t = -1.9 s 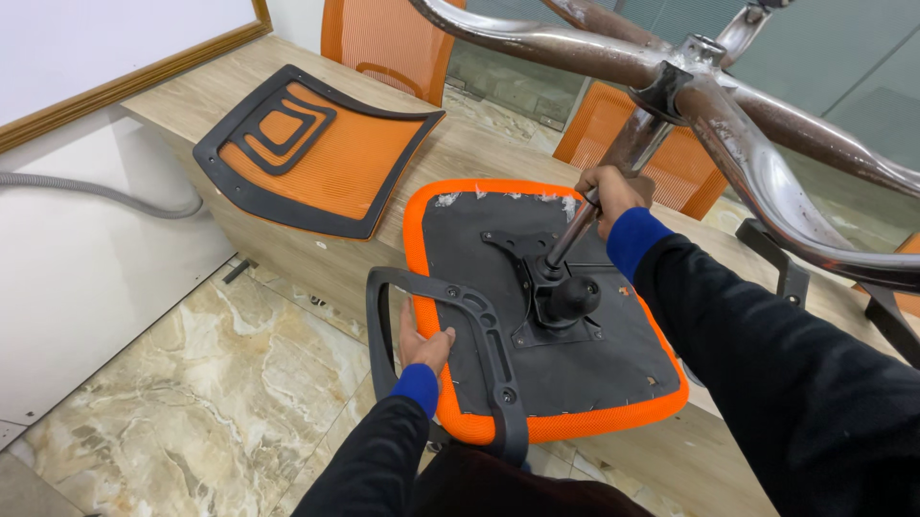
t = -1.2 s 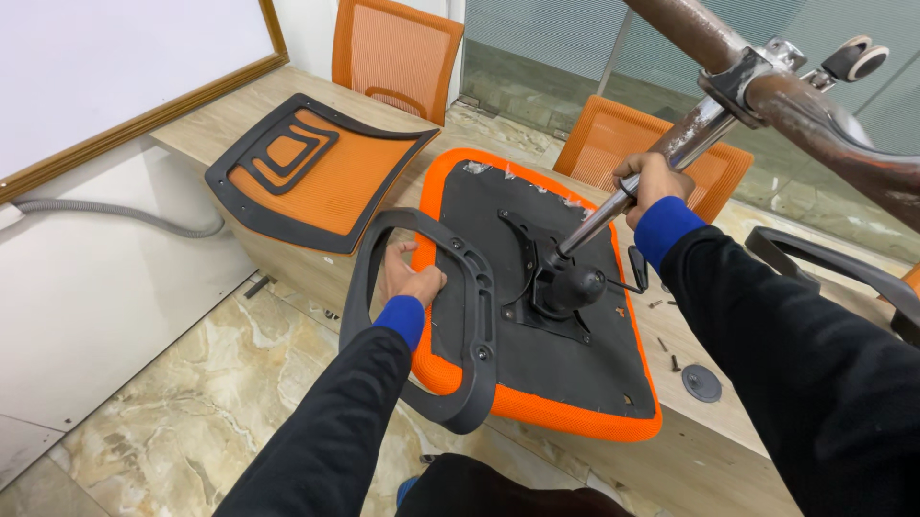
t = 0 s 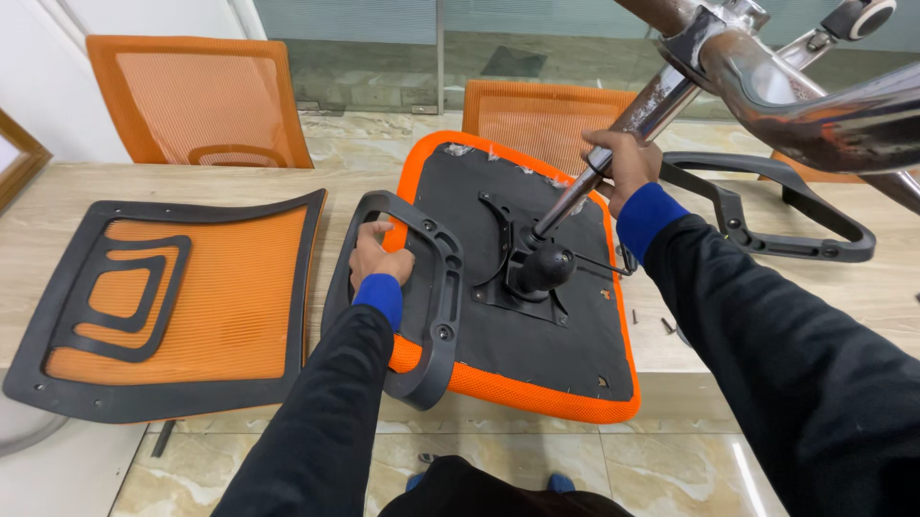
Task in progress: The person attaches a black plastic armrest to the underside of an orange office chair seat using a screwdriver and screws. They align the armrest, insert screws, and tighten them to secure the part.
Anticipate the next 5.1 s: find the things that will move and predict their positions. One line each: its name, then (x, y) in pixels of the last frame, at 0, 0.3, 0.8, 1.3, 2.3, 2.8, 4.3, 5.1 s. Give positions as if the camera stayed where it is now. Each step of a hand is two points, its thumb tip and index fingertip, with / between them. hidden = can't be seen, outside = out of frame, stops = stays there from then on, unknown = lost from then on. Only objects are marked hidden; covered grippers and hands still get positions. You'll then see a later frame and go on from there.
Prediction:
orange office chair seat with wheeled base: (510, 276) (517, 270) (518, 271) (514, 255) (500, 250) (496, 247) (504, 271) (504, 271)
left hand: (405, 261)/(384, 230) (411, 253)/(389, 218) (537, 246)/(510, 217) (531, 333)/(486, 297) (468, 323)/(385, 332) (443, 310)/(366, 298) (487, 367)/(436, 300) (785, 507)/(737, 425)
right hand: (592, 136)/(602, 136) (632, 111)/(644, 108) (619, 158)/(634, 137) (617, 244)/(620, 231) (597, 264)/(600, 268) (596, 283)/(600, 293) (603, 358)/(631, 322) (860, 453)/(892, 391)

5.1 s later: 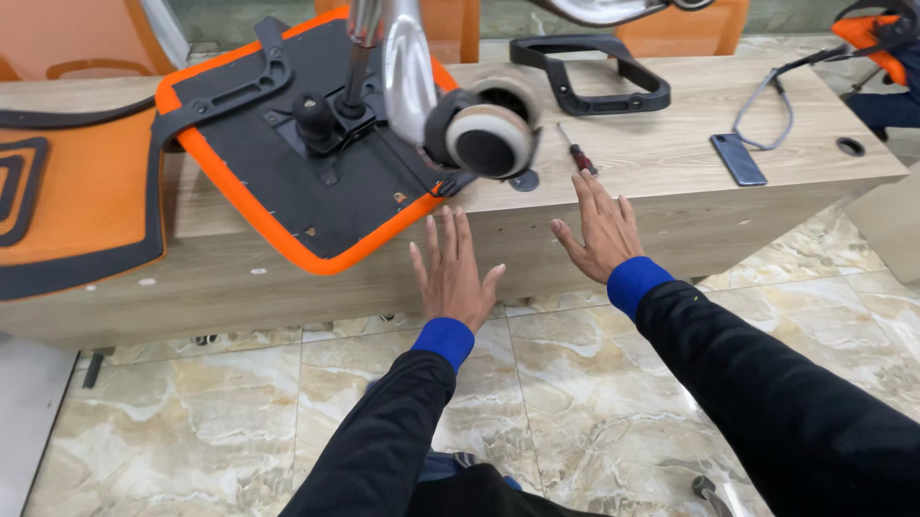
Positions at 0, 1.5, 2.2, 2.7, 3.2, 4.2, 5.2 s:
black plastic loop armrest: (589, 75) (589, 75) (563, 99) (587, 95) (577, 101) (482, 258) (408, 330)
left hand: (501, 269)/(455, 211) (611, 134)/(573, 99) (599, 145)/(558, 128) (600, 149)/(561, 134) (603, 163)/(566, 141) (591, 296)/(567, 271) (424, 340)/(363, 351)
right hand: (555, 223)/(578, 175) (642, 117)/(650, 91) (632, 141)/(624, 113) (647, 127)/(649, 113) (656, 140)/(654, 124) (629, 253)/(617, 236) (512, 283)/(501, 276)

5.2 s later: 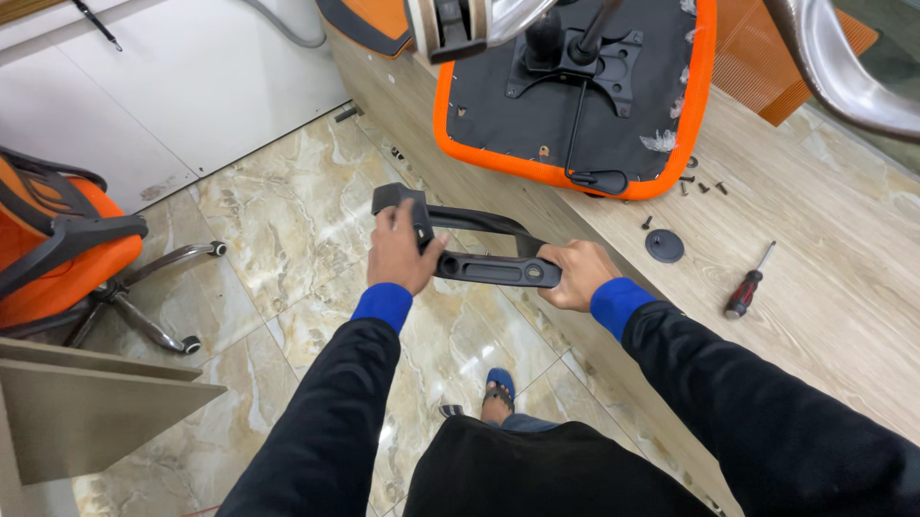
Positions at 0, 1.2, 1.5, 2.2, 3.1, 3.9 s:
black plastic loop armrest: (467, 241) (460, 31) (484, 26) (508, 30) (509, 58) (503, 77)
left hand: (444, 238)/(407, 199) (431, 14)/outside (452, 23)/(458, 15) (475, 125)/(482, 149) (462, 117)/(465, 126) (466, 144)/(449, 148)
right hand: (546, 281)/(545, 268) (483, 178)/(497, 139) (483, 167)/(502, 144) (467, 156)/(482, 120) (482, 170)/(503, 196) (491, 162)/(524, 195)

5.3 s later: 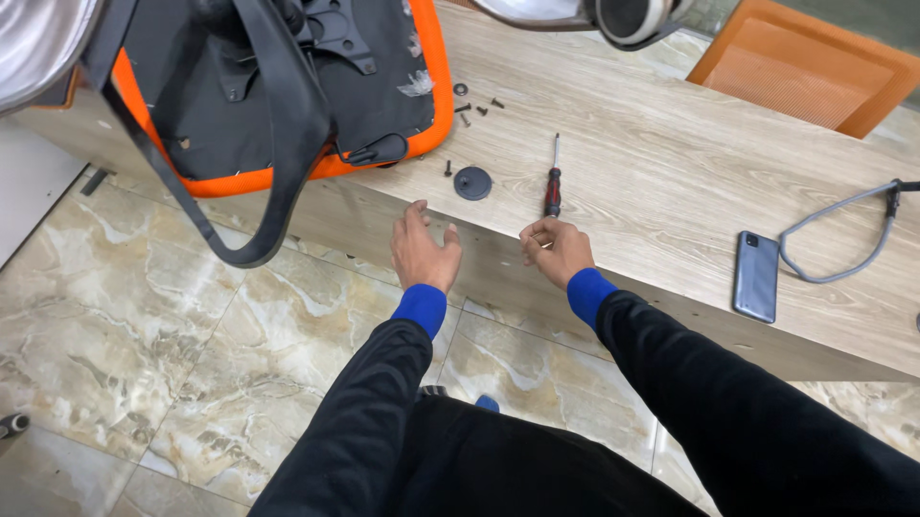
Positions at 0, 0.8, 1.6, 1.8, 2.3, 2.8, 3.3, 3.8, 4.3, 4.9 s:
black screw: (447, 168) (447, 168) (447, 168) (447, 168) (453, 170) (447, 177) (457, 181) hidden hidden (409, 277)
black screw: (461, 108) (461, 108) (461, 108) (461, 108) (461, 108) (461, 108) (462, 105) (498, 83) (541, 118) (474, 216)
left hand: (451, 233)/(422, 203) (499, 183)/(473, 169) (477, 176)/(454, 167) (478, 177)/(457, 170) (462, 165)/(445, 166) (455, 173)/(440, 174) (464, 190)/(450, 176) (463, 194)/(449, 181) (488, 192)/(478, 188) (415, 261)/(409, 264)
right hand: (525, 240)/(525, 240) (586, 163)/(578, 164) (510, 115)/(508, 106) (499, 111)/(497, 103) (474, 114)/(468, 99) (466, 115)/(458, 100) (462, 112)/(458, 111) (495, 94)/(494, 88) (541, 129)/(537, 116) (477, 213)/(468, 212)

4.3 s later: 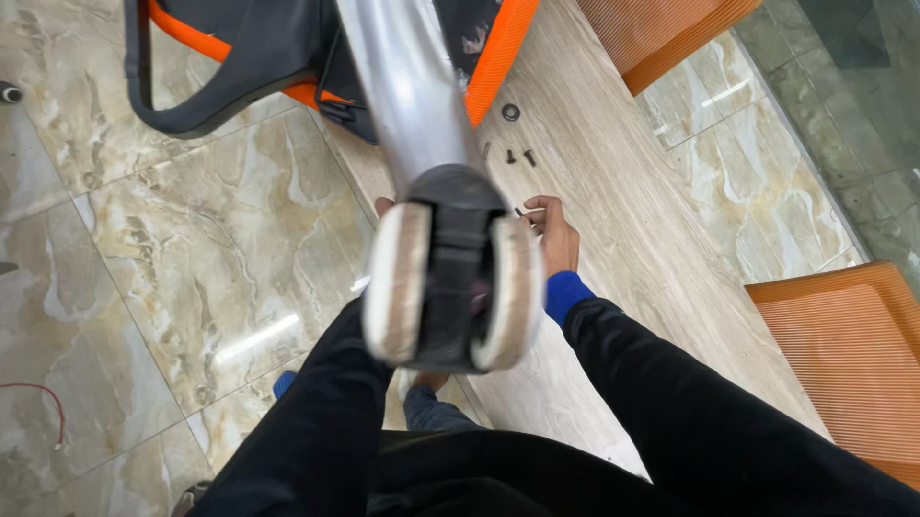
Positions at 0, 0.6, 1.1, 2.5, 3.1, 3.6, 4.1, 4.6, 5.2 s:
black screw: hidden (259, 235) (90, 157) outside outside hidden hidden hidden outside
black screw: (520, 214) (396, 231) (283, 167) outside outside outside hidden hidden hidden
left hand: (425, 228)/(423, 217) (273, 226)/(270, 223) (97, 164)/(102, 151) outside outside outside outside outside outside
right hand: (520, 223)/(533, 207) (362, 241)/(357, 231) (186, 169)/(208, 155) outside outside outside outside outside outside

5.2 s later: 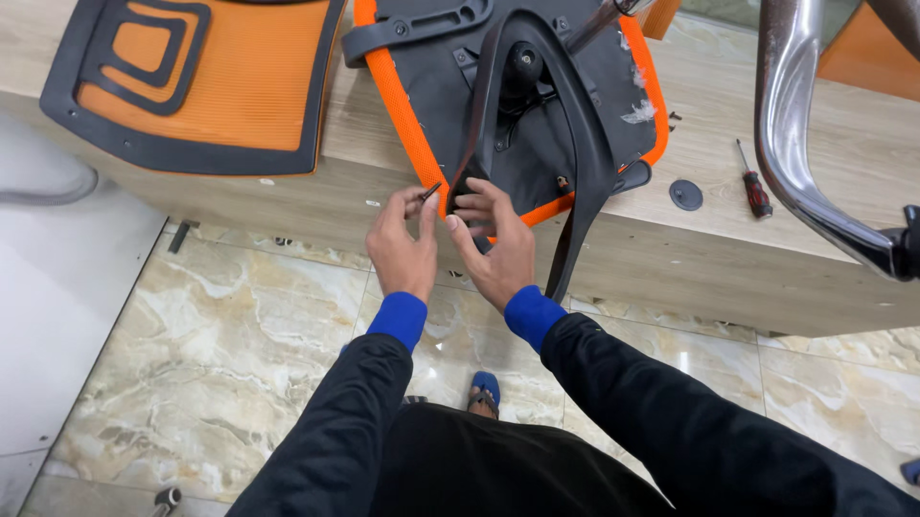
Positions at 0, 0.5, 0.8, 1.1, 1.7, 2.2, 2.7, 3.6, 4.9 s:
black plastic loop armrest: (532, 155) (518, 171) (536, 166) (531, 172) (514, 252) (537, 252) (561, 266) (605, 301) (596, 338)
red and black screwdriver: (752, 181) (752, 181) (752, 181) (752, 181) (752, 181) (752, 181) (752, 181) (752, 181) (673, 260)
black screw: (430, 191) (389, 211) (384, 200) (372, 204) hidden hidden hidden hidden hidden
left hand: (432, 202)/(420, 196) (401, 206)/(397, 205) (397, 195)/(392, 194) (385, 199)/(382, 199) (441, 231)/(442, 232) (508, 255)/(487, 253) (561, 269)/(524, 263) (607, 291)/(575, 305) (605, 326)/(574, 329)
right hand: (451, 219)/(473, 179) (459, 235)/(488, 207) (440, 206)/(461, 196) (449, 205)/(453, 192) (493, 213)/(488, 215) (539, 229)/(531, 231) (589, 260)/(554, 289) (730, 219)/(739, 214) (653, 243)/(650, 259)

